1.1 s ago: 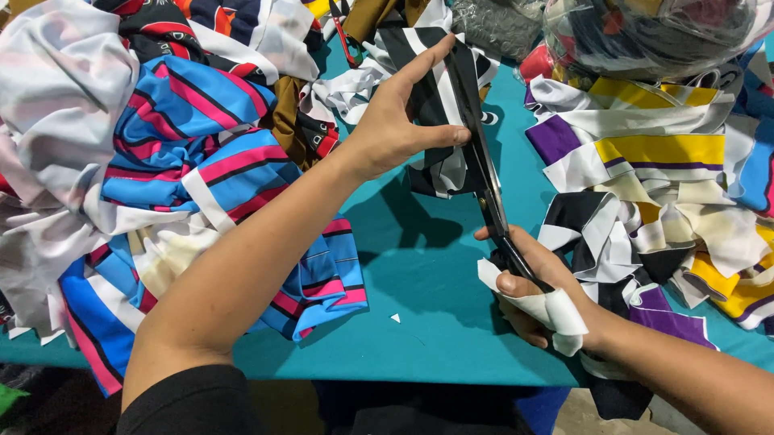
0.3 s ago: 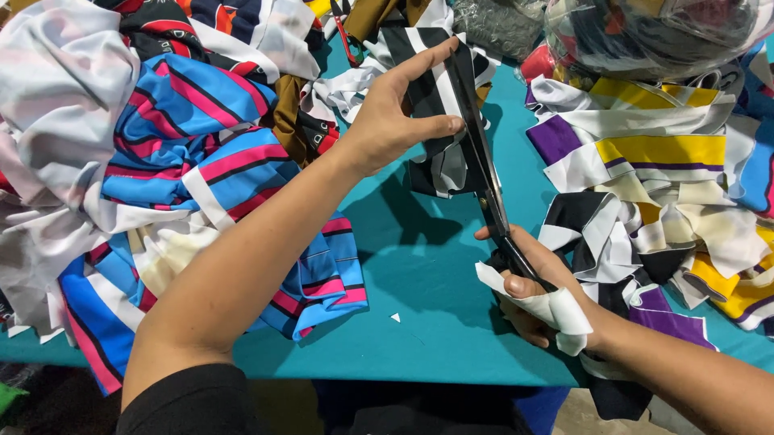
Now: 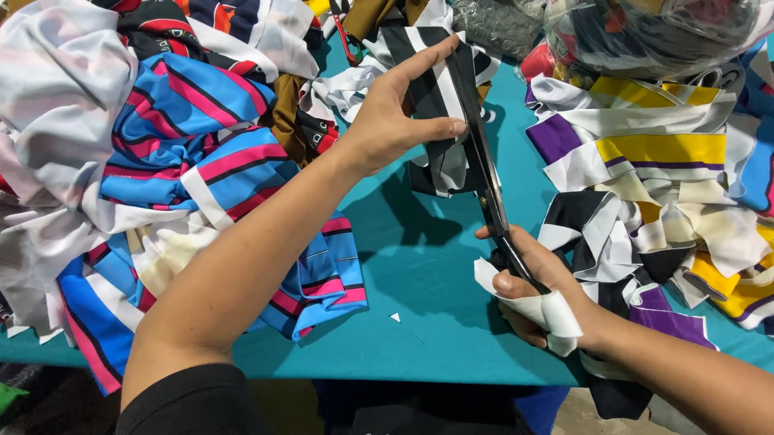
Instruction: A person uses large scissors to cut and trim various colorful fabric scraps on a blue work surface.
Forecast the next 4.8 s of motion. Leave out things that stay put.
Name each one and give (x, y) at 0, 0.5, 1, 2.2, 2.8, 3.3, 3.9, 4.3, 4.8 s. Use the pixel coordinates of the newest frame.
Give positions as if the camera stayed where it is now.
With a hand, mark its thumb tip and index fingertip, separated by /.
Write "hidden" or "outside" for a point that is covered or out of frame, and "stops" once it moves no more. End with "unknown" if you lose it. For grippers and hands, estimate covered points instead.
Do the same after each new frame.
left hand: (463, 128)/(455, 42) (454, 112)/(452, 40) (464, 128)/(457, 40) (455, 116)/(455, 41) (455, 117)/(454, 36) (459, 126)/(453, 39) (460, 138)/(453, 40) (462, 141)/(454, 39) (454, 118)/(453, 32)

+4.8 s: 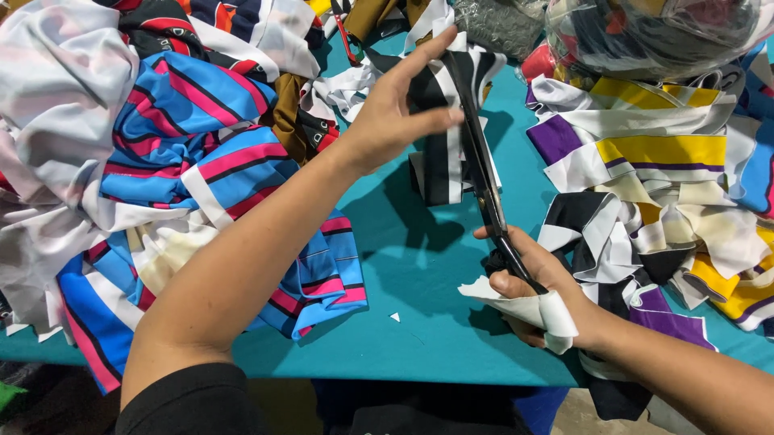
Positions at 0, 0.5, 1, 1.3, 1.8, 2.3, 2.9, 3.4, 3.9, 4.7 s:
left hand: (455, 118)/(454, 32) (457, 124)/(454, 38) (457, 126)/(449, 37) (456, 126)/(451, 37) (450, 105)/(457, 46) (448, 109)/(449, 36) (456, 123)/(454, 38) (445, 99)/(452, 39) (462, 126)/(462, 40) (450, 99)/(456, 43)

